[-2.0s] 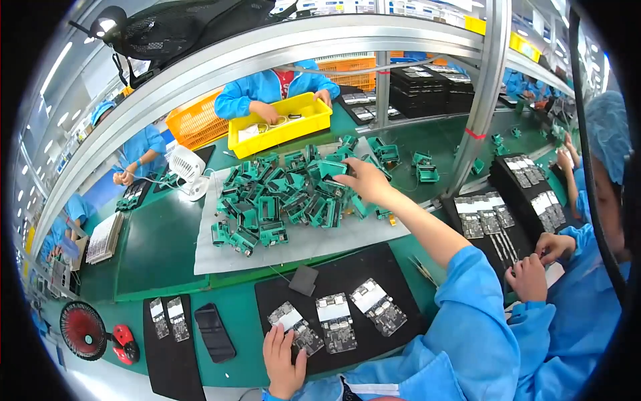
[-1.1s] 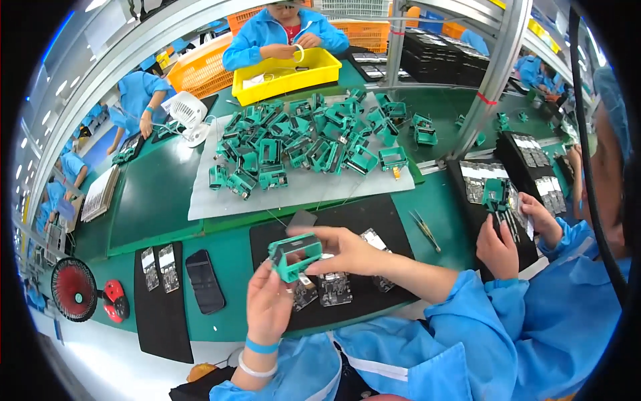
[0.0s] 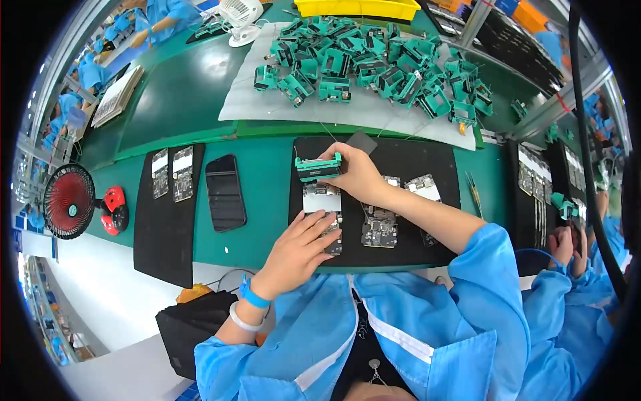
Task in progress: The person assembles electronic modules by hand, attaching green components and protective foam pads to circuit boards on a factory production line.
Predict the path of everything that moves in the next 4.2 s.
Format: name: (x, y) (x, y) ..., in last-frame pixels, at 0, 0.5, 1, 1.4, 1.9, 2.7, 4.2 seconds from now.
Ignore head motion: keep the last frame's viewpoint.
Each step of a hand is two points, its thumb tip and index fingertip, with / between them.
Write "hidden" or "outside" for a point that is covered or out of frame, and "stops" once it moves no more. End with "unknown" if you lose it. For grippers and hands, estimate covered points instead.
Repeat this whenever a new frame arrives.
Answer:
dark gray square pad: (362, 143) (362, 143) (362, 143) (362, 143) (362, 143) (355, 109) (333, 207)

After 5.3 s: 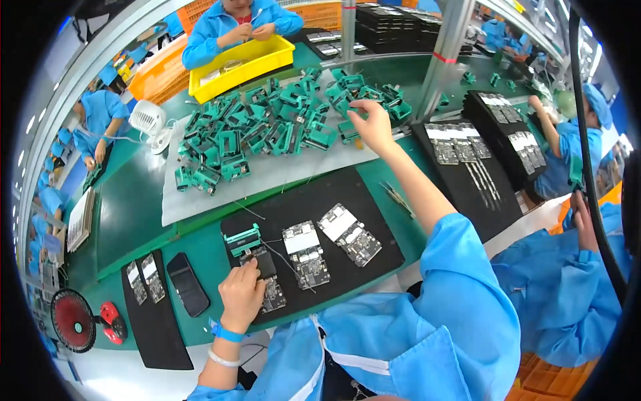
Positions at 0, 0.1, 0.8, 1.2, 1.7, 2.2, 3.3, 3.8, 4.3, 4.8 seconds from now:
green plastic housing: (350, 130) (348, 130) (319, 194) (313, 213) (291, 216) (291, 221) (290, 225) (289, 224) (288, 225) (285, 227)
dark gray square pad: (263, 264) (262, 265) (285, 206) (281, 210) hidden hidden (310, 252) stops
left hand: (257, 280)/(258, 268) (256, 281)/(255, 266) (273, 212)/(285, 190) (272, 210)/(288, 193) (321, 298)/(307, 294) (322, 296)/(310, 291) (301, 266)/(303, 254) (303, 256)/(302, 252) (304, 261)/(305, 253) (302, 261)/(303, 254)
right hand: (348, 114)/(351, 105) (352, 122)/(352, 114) (348, 195)/(316, 186) (318, 235)/(305, 221) (297, 227)/(290, 210) (298, 232)/(290, 216) (299, 232)/(291, 217) (300, 232)/(290, 216) (299, 233)/(292, 218) (294, 235)/(288, 220)

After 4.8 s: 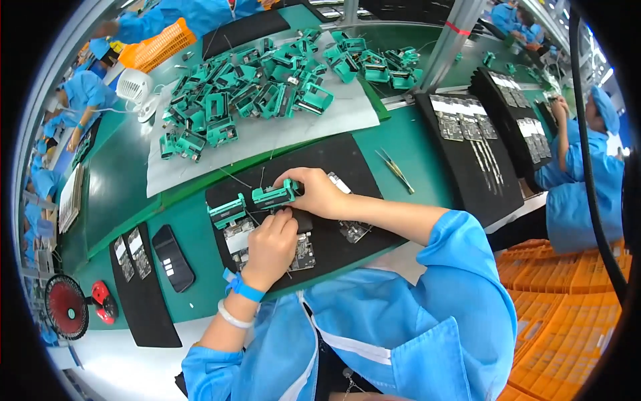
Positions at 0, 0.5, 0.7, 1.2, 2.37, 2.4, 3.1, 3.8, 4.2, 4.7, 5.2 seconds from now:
green plastic housing: (403, 78) (403, 78) (404, 72) (406, 61) (428, 124) (429, 125) (333, 169) (336, 168) (333, 173) stops
dark gray square pad: (301, 222) (301, 215) (302, 217) (300, 218) hidden hidden (358, 255) (359, 253) (359, 253) (349, 209) (351, 207)
circuit board with white label: (348, 216) (348, 216) (348, 216) (348, 216) (336, 200) (338, 200) (339, 212) (340, 211) (340, 212) (341, 217) (341, 217)
left hand: (292, 232)/(293, 224) (292, 232)/(294, 222) (293, 229)/(295, 223) (291, 229)/(293, 223) (371, 227)/(361, 214) (375, 242)/(362, 232) (351, 261)/(338, 256) (353, 260)/(338, 255) (352, 260)/(338, 256) (337, 224)/(343, 205) (341, 214)/(343, 202)
right hand: (284, 202)/(279, 186) (365, 70)/(366, 63) (390, 65)/(387, 66) (390, 82)/(387, 81) (415, 155)/(411, 134) (423, 150)/(420, 129) (339, 185)/(337, 166) (338, 181)/(339, 165) (341, 187)/(338, 169) stops

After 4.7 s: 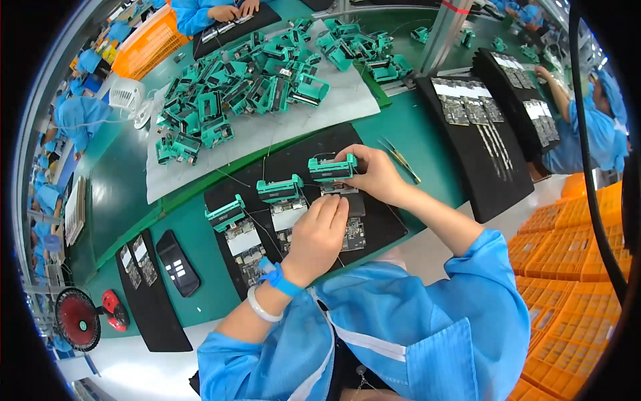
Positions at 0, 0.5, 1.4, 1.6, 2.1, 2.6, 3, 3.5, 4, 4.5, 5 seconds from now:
green plastic housing: (225, 214) (225, 214) (225, 214) (225, 214) (225, 214) (223, 200) (217, 201) (205, 210) (102, 268) (100, 234) (91, 241)
green plastic housing: (279, 188) (279, 188) (279, 188) (279, 188) (277, 170) (280, 166) (280, 166) (266, 178) (120, 223) (104, 205) (86, 220)
green plastic housing: (333, 167) (331, 169) (328, 167) (330, 162) (313, 150) (322, 152) (322, 152) (312, 155) (131, 193) (103, 191) (83, 206)
dark gray square pad: (352, 206) (353, 203) (353, 200) (352, 220) (297, 172) (241, 206) (204, 250) (223, 273) (132, 303) (123, 250) (122, 196)
circuit board with white label: (248, 253) (248, 253) (248, 253) (248, 253) (248, 253) (248, 253) (248, 253) (236, 250) (137, 292) (119, 220) (102, 224)
circuit board with white label: (289, 226) (289, 226) (289, 226) (289, 226) (289, 226) (289, 226) (289, 226) (274, 238) (144, 264) (118, 202) (98, 206)
circuit board with white label: (350, 221) (350, 221) (350, 221) (350, 221) (350, 221) (350, 221) (350, 221) (325, 217) (161, 228) (120, 181) (95, 191)
black foam mat: (302, 211) (302, 211) (302, 211) (302, 211) (302, 211) (302, 211) (302, 211) (292, 219) (162, 247) (125, 195) (112, 173)
left hand: (340, 221)/(344, 202) (343, 210)/(345, 198) (341, 211)/(345, 202) (334, 230)/(337, 220) (292, 176)/(291, 144) (239, 213)/(228, 177) (197, 252)/(203, 242) (218, 280)/(217, 261) (131, 307)/(129, 293) (113, 244)/(113, 244) (120, 190)/(124, 194)
right hand: (342, 182)/(337, 162) (342, 183)/(336, 164) (335, 179)/(332, 160) (340, 174)/(336, 149) (325, 156)/(332, 128) (380, 175)/(377, 153) (404, 171)/(394, 160) (393, 184)/(386, 157) (202, 179)/(193, 159) (160, 166)/(159, 163) (324, 116)/(314, 110)

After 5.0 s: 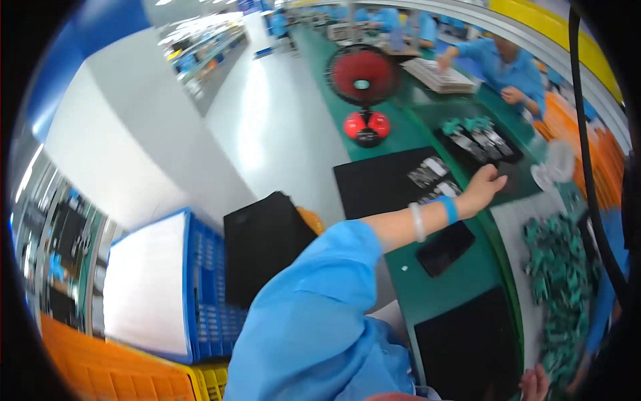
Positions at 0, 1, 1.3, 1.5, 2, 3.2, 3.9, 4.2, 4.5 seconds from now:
dark gray square pad: (498, 179) (466, 391) (467, 389) (467, 391) (481, 394) (449, 365) hidden hidden hidden
black foam mat with tape marks: hidden hidden outside outside outside (467, 354) stops
circuit board with white label: hidden hidden hidden hidden hidden (440, 318) (486, 344) (485, 349) (481, 347)
circuit board with white label: hidden hidden hidden hidden hidden (464, 311) (485, 372) (480, 377) (476, 376)
circuit board with white label: hidden hidden hidden hidden hidden (489, 298) (481, 396) stops
left hand: (504, 179)/(498, 181) (468, 388)/(471, 385) (470, 388)/(471, 383) (471, 389)/(473, 385) (484, 390)/(480, 393) (442, 366)/(437, 359) (453, 375)/(451, 367) stops

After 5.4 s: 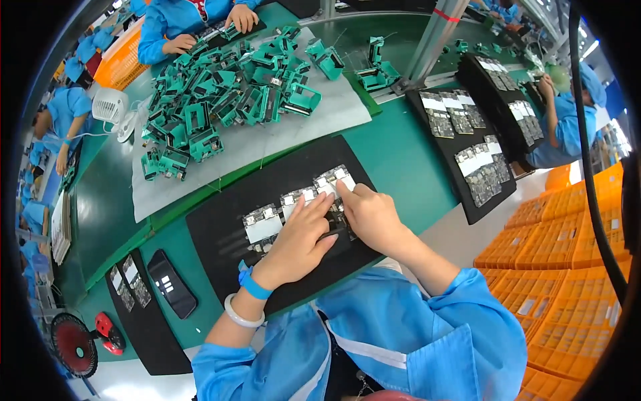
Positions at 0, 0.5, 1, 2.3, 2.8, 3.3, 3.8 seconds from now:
circuit board with white label: (264, 231) (264, 231) (264, 231) (250, 247) (250, 246) (250, 247) (262, 260)
circuit board with white label: (301, 211) (301, 210) (307, 221) (283, 220) stops
left hand: (334, 239)/(322, 239) (335, 238)/(323, 237) (302, 253)/(291, 251) (291, 271)/(282, 271) (287, 268)/(281, 269) (287, 269)/(280, 267) (267, 290)/(260, 291)
right hand: (346, 204)/(340, 183) (347, 202)/(338, 184) (346, 204)/(337, 186) (300, 233)/(283, 217) (300, 233)/(281, 219) (301, 236)/(280, 220) (291, 250)/(270, 234)

